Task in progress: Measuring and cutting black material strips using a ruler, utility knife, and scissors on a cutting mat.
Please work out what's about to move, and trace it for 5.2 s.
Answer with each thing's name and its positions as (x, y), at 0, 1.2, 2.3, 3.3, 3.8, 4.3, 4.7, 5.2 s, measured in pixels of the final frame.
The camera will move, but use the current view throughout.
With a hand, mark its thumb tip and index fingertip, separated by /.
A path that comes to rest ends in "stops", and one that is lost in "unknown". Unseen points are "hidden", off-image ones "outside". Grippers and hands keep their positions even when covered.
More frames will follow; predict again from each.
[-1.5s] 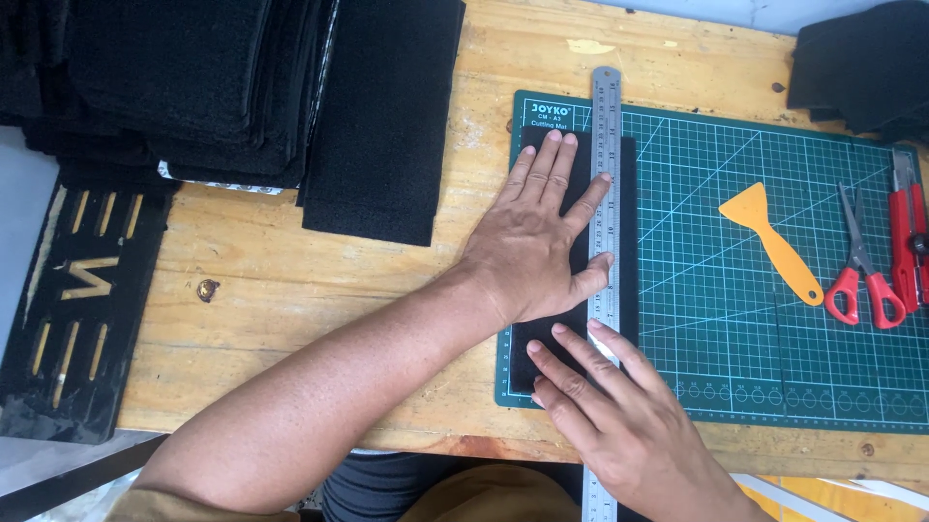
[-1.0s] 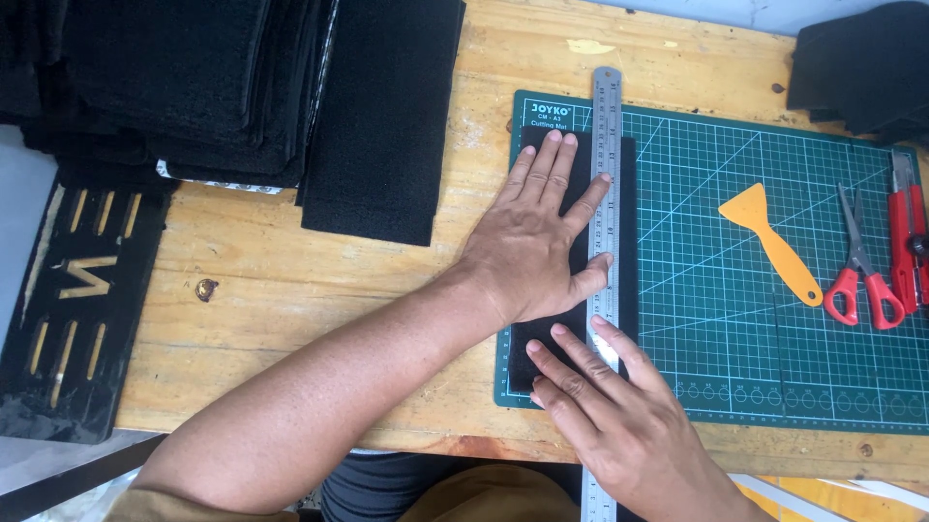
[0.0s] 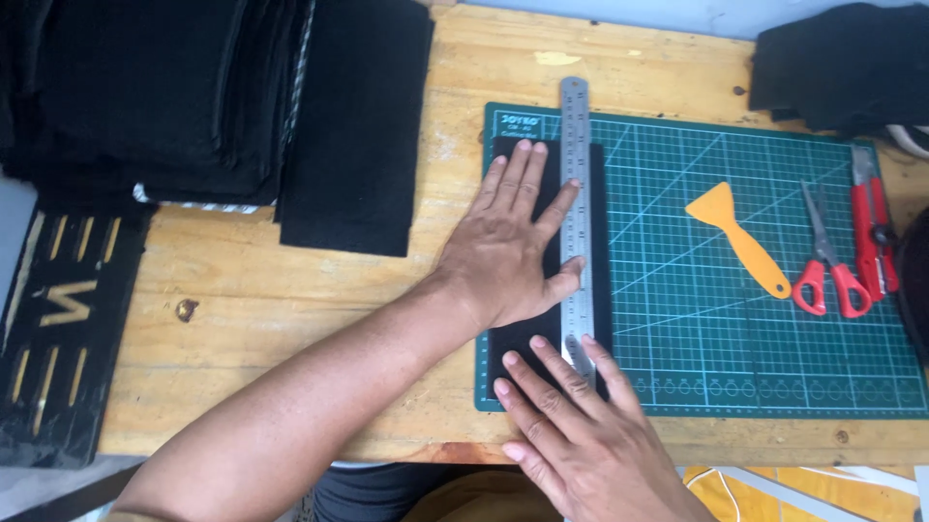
left hand: (587, 259)/(576, 178) (587, 261)/(580, 181) (586, 265)/(581, 183) (586, 264)/(579, 182) (589, 265)/(581, 183) (589, 268)/(582, 187) (586, 324)/(591, 192) (578, 339)/(592, 193)
right hand: (504, 447)/(495, 383) (522, 462)/(519, 398) (579, 518)/(578, 476) (609, 464)/(572, 395) (612, 459)/(575, 398) (609, 461)/(573, 397) (609, 453)/(570, 396) (588, 445)/(573, 395)

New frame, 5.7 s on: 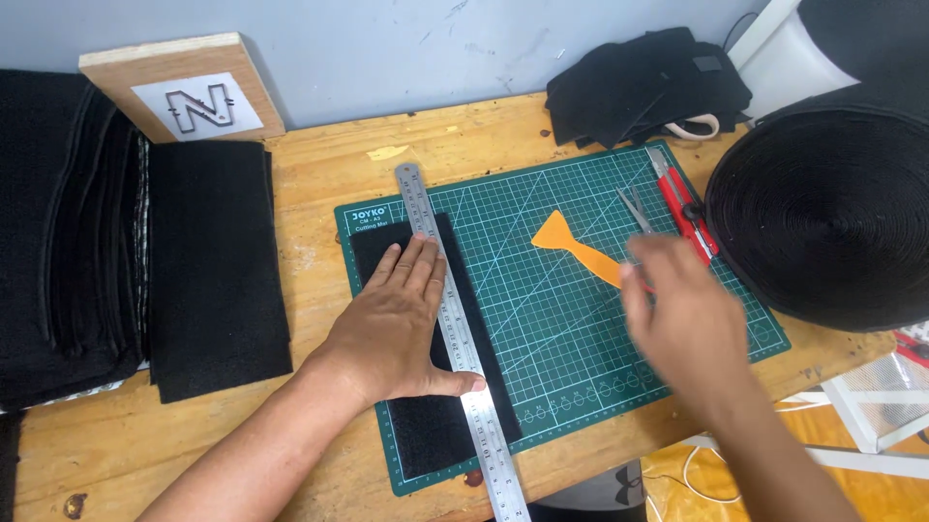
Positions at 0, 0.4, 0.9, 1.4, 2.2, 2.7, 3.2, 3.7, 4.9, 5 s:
red utility knife: (681, 204) (663, 180) (666, 176) (654, 179) (538, 379) (518, 436) (515, 428) (518, 421) (516, 301) (509, 291)
left hand: (481, 390)/(445, 255) (480, 391)/(444, 256) (481, 392)/(443, 254) (479, 389)/(443, 256) (479, 391)/(443, 257) (480, 385)/(443, 256) (465, 363)/(441, 253) stops
right hand: (630, 273)/(631, 247) (673, 207)/(686, 171) (674, 204)/(683, 198) (644, 191)/(676, 183) (522, 387)/(514, 371) (503, 466)/(493, 415) (501, 459)/(492, 413) (506, 453)/(492, 410) (513, 334)/(519, 283) (504, 325)/(509, 272)

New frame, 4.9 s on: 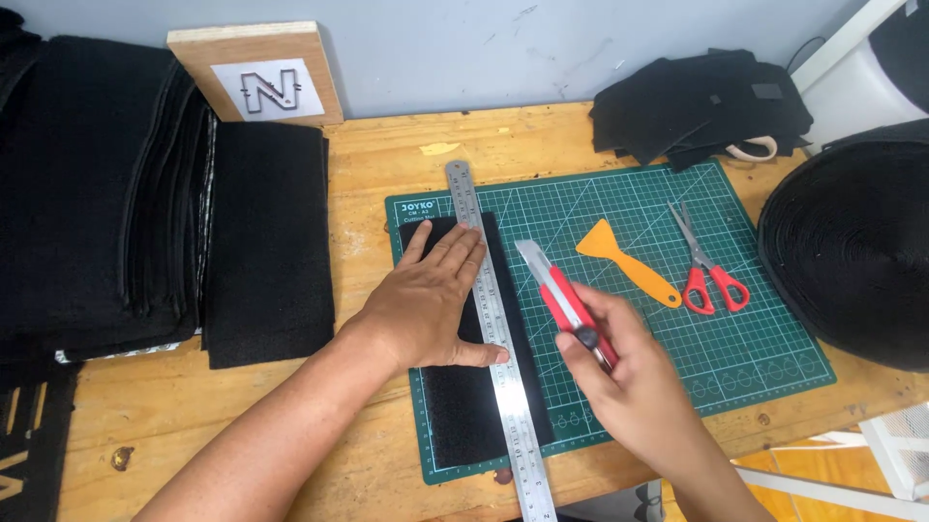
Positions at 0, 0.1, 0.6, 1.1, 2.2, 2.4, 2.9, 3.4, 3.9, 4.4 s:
red utility knife: (566, 304) (560, 294) (515, 267) (500, 262) (495, 258) (494, 260) (497, 269) (503, 283) (509, 311) (516, 337)
right hand: (562, 337)/(569, 287) (554, 327)/(560, 275) (513, 298)/(525, 249) (498, 292)/(509, 242) (489, 285)/(500, 241) (488, 291)/(500, 245) (495, 301)/(504, 252) (502, 322)/(506, 267) (500, 360)/(512, 291) (511, 392)/(520, 319)

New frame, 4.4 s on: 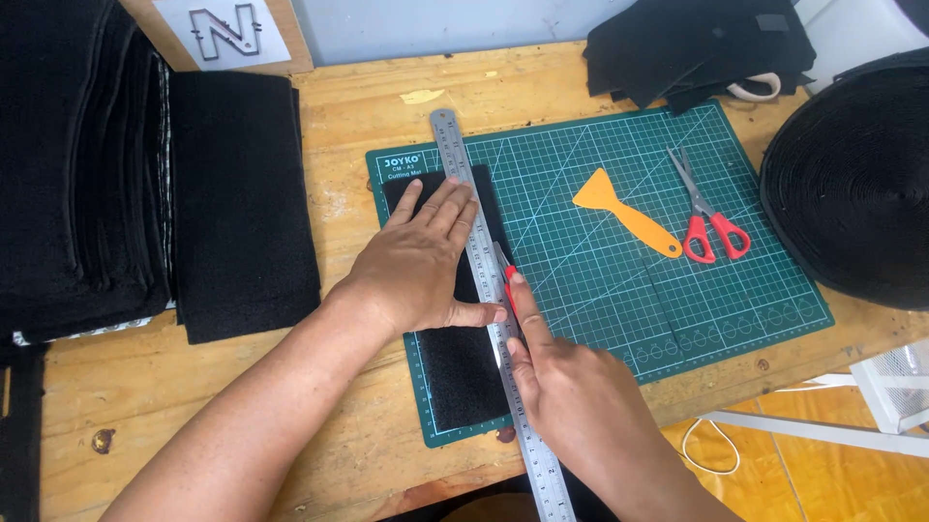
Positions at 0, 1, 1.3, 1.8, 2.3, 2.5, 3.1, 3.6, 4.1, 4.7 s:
red utility knife: (514, 296) (539, 370) (595, 383) (572, 421) (570, 419) (572, 419) (578, 410) (578, 412) (577, 409) (588, 376)
left hand: (505, 321)/(477, 200) (503, 322)/(478, 200) (502, 321)/(477, 199) (499, 320)/(478, 198) (500, 320)/(477, 218) (498, 320)/(476, 214) (508, 347)/(477, 227) (506, 348)/(476, 225) (506, 373)/(477, 239) (507, 375)/(480, 240)
right hand: (511, 353)/(517, 277) (541, 434)/(545, 354) (560, 453)/(578, 369) (570, 480)/(602, 392) (573, 471)/(593, 381) (574, 474)/(594, 380) (584, 472)/(601, 378) (586, 468)/(598, 376) (584, 466)/(595, 374) (585, 432)/(601, 342)

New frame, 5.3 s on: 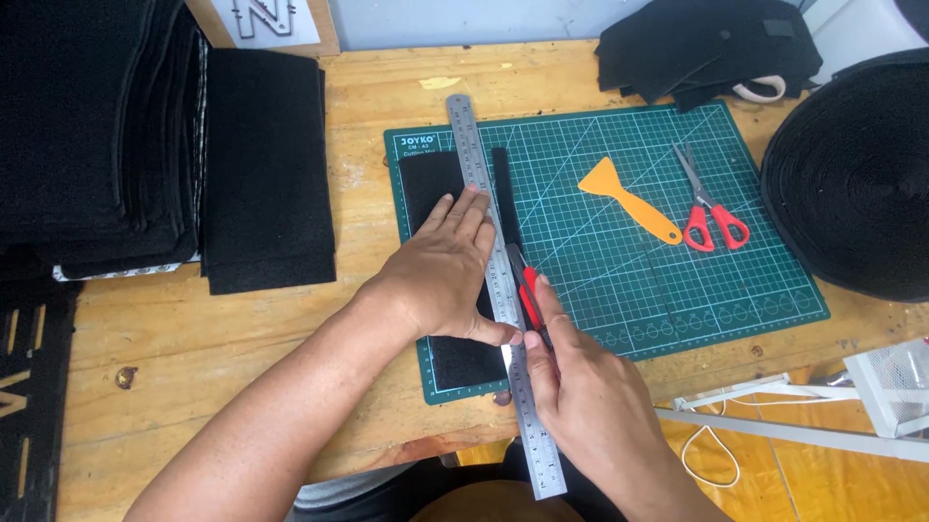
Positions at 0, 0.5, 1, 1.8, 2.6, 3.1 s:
red utility knife: (533, 300) (531, 297) (535, 299) (529, 305) (530, 314) (533, 333)
right hand: (528, 343)/(538, 276) (525, 341)/(536, 272) (531, 343)/(543, 272) (523, 350)/(532, 277) (525, 367)/(532, 293) (527, 390)/(536, 314)

